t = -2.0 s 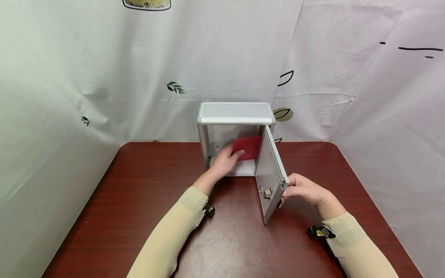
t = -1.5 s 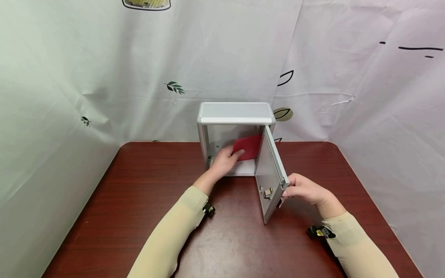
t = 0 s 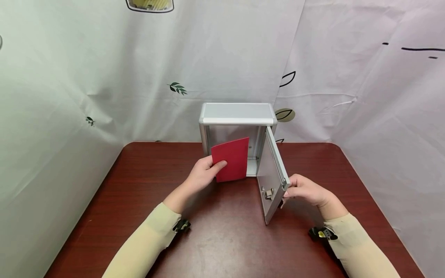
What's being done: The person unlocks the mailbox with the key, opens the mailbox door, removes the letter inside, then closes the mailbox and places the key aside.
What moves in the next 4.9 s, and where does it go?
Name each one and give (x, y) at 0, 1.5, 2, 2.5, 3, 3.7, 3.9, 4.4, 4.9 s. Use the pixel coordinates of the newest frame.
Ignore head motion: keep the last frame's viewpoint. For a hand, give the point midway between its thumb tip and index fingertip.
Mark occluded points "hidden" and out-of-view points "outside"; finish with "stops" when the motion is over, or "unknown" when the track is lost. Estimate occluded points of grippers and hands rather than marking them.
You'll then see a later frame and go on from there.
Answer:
red envelope: (231, 160) (171, 162) (162, 166) (161, 173) (160, 177) stops
left hand: (225, 163) (163, 163) (152, 164) (151, 169) (147, 173) (138, 177) (137, 178) (145, 160) (164, 148)

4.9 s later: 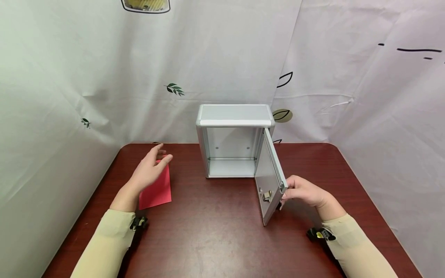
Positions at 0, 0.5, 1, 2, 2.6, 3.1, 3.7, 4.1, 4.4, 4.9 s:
silver mailbox door: (269, 176) (269, 176) (269, 176) (269, 176) (265, 176) (258, 176) (253, 173) (249, 171) (246, 169) (241, 164)
bunch of black-headed keys: (280, 205) (280, 205) (279, 205) (279, 205) (273, 204) (262, 204) (252, 202) (244, 200) (238, 197) (229, 191)
left hand: (161, 149) (174, 148) (187, 146) (199, 144) stops
right hand: (279, 202) (279, 202) (279, 203) (279, 202) (270, 204) (258, 203) (248, 201) (240, 200) (232, 195) (223, 188)

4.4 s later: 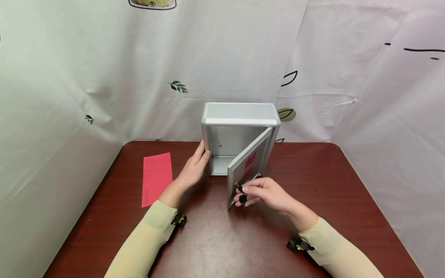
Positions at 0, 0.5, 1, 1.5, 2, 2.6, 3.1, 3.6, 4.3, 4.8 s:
silver mailbox door: (250, 168) (245, 163) (242, 160) (241, 156) (240, 154) (240, 152) stops
bunch of black-headed keys: (242, 195) (233, 189) (228, 183) (226, 177) (224, 174) (223, 170) (222, 167) stops
right hand: (236, 194) (227, 186) (221, 179) (218, 174) (216, 169) (214, 166) (214, 164) stops

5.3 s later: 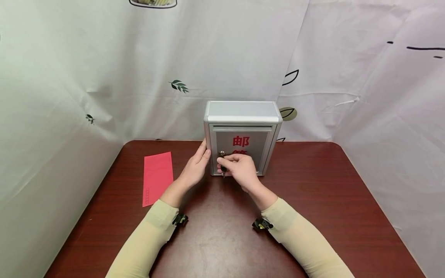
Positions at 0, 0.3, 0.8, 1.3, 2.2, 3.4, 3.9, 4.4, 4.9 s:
bunch of black-headed keys: (223, 165) (224, 159) (224, 160) (224, 160) (224, 160) (221, 166) (232, 185) (238, 193) (240, 196)
right hand: (215, 161) (216, 161) (218, 160) (218, 160) (219, 161) (215, 171) (223, 183) (230, 191) (234, 194)

